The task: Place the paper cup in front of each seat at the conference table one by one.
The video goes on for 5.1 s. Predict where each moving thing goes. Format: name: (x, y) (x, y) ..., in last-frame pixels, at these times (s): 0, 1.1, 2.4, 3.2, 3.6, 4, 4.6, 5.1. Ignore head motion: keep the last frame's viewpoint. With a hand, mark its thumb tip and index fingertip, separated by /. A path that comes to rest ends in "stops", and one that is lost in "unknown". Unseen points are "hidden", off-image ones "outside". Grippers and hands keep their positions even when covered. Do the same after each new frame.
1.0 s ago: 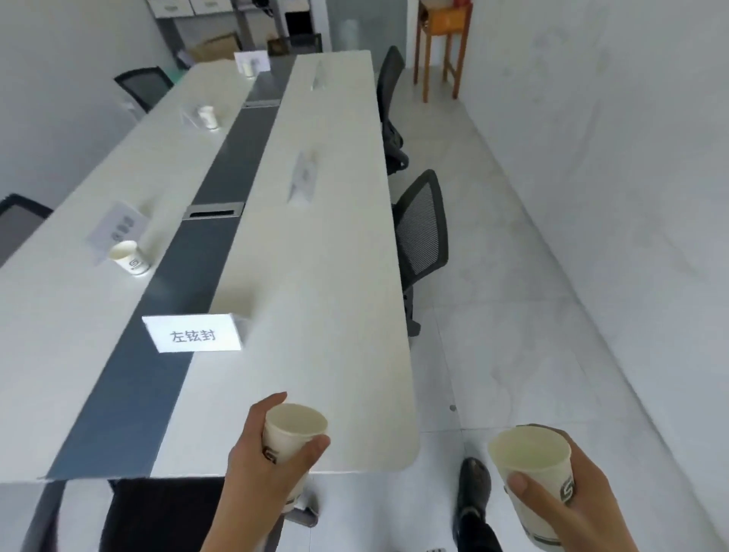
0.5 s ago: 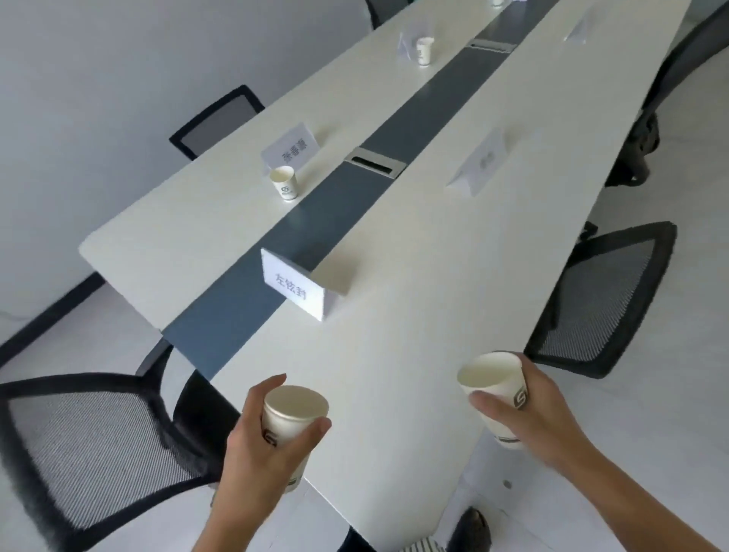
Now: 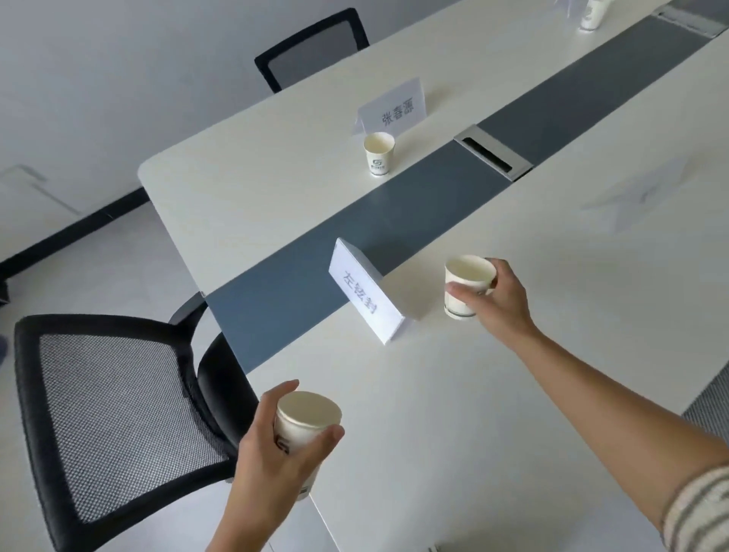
white paper cup with logo: (467, 287) (441, 257) stops
white paper cup with logo: (305, 427) (345, 394) outside outside outside outside outside outside
white paper cup with logo: (302, 440) (341, 403) outside outside outside outside outside outside
left hand: (341, 444)/(308, 386) (378, 430)/(345, 376) outside outside outside outside outside outside
right hand: (447, 287)/(471, 266) (494, 353)/(499, 344) outside outside outside outside outside outside

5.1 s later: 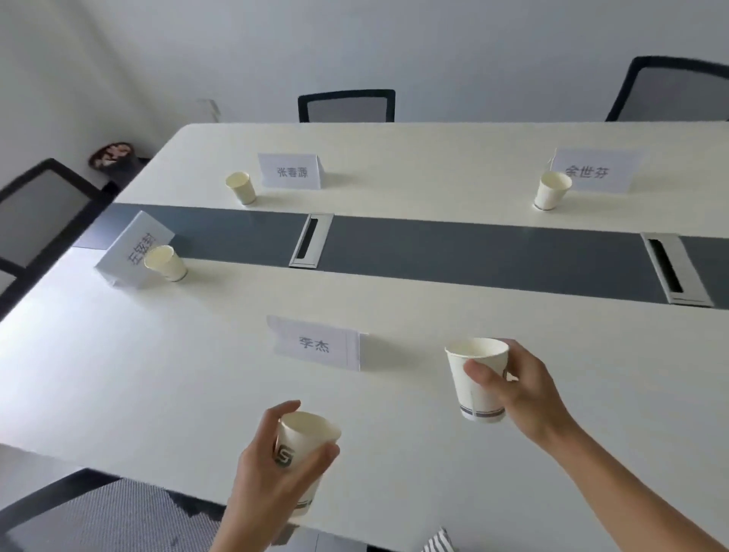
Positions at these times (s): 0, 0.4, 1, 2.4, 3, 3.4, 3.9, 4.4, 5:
white paper cup with logo: (478, 378) (384, 267) (385, 280) stops
white paper cup with logo: (302, 455) (283, 332) (306, 313) hidden hidden hidden hidden hidden outside
left hand: (336, 459)/(309, 406) (307, 332)/(289, 309) (316, 318)/(310, 288) outside unknown
right hand: (473, 370)/(473, 354) (370, 276)/(390, 256) (395, 299)/(408, 280) unknown

